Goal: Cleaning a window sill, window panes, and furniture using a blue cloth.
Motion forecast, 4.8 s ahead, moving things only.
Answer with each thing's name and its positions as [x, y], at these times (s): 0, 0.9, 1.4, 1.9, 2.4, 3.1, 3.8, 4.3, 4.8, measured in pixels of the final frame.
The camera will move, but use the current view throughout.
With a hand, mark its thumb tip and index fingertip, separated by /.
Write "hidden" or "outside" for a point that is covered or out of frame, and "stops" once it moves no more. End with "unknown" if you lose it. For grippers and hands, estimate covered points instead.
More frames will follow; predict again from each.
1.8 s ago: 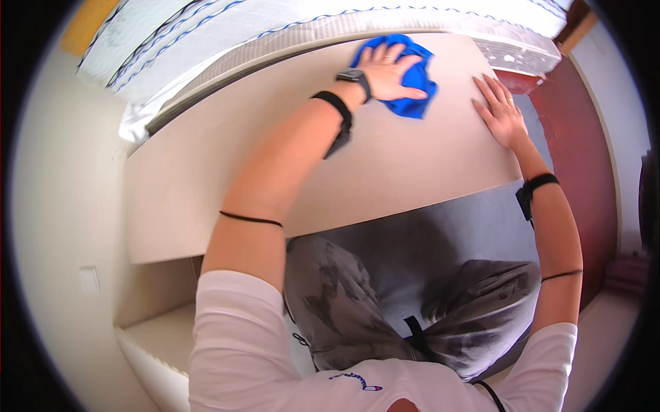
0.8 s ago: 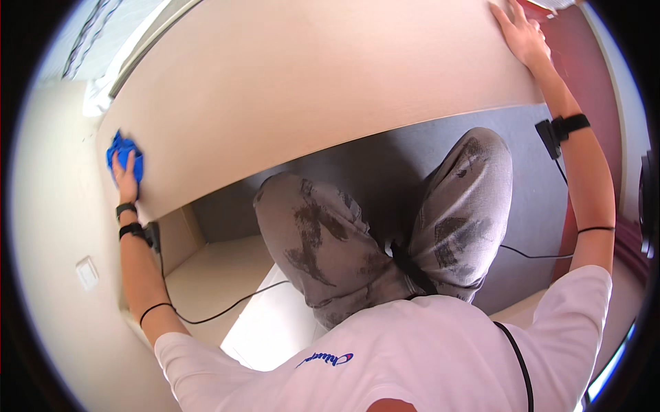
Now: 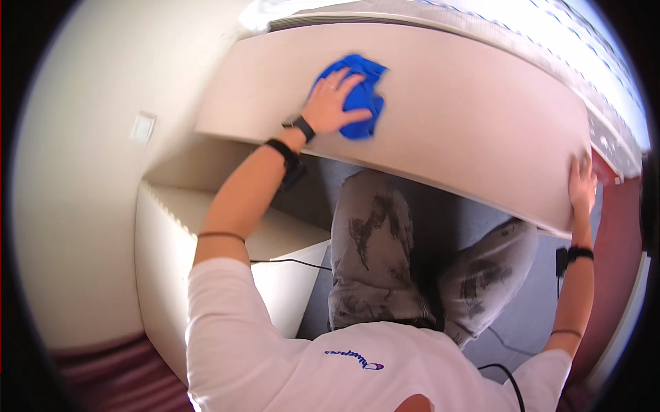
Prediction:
blue cloth: [351, 96] [205, 120] [216, 95] [305, 47] [482, 94] [243, 96] [214, 111] [216, 103] [217, 102]
left hand: [359, 118]/[353, 81] [218, 115]/[202, 108] [224, 92]/[221, 84] [322, 47]/[307, 33] [491, 120]/[492, 82] [257, 95]/[242, 82] [225, 109]/[221, 100] [217, 104]/[222, 95] [217, 110]/[223, 95]

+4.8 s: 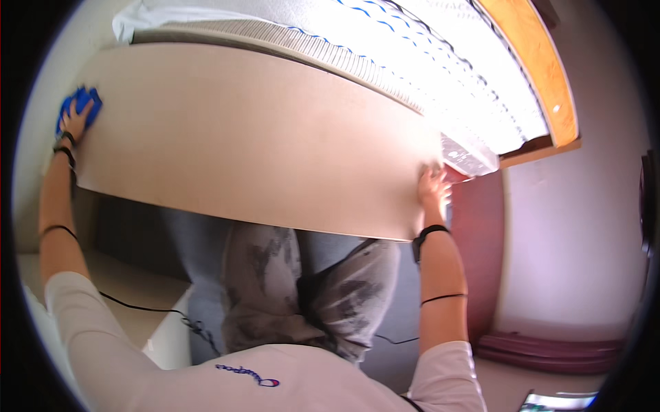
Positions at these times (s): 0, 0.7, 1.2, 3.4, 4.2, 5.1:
blue cloth: [79, 110] [240, 76] [324, 102] [213, 77] [97, 122] [73, 122]
left hand: [78, 121]/[87, 101] [256, 80]/[241, 49] [327, 122]/[334, 85] [227, 92]/[219, 58] [106, 124]/[99, 106] [82, 116]/[72, 107]
right hand: [429, 168]/[446, 168] [424, 169]/[437, 166] [430, 163]/[441, 165] [416, 152]/[435, 158] [419, 161]/[436, 162] [423, 167]/[440, 166]

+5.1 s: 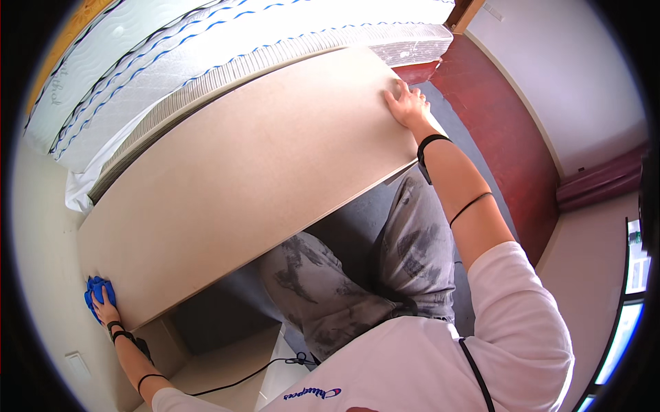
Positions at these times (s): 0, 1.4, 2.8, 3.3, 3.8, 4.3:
blue cloth: [100, 297] [285, 98] [110, 294] [152, 234] [289, 172] [288, 173]
left hand: [103, 286]/[91, 287] [309, 106]/[281, 80] [114, 282]/[95, 281] [169, 234]/[142, 214] [305, 184]/[301, 163] [307, 182]/[298, 155]

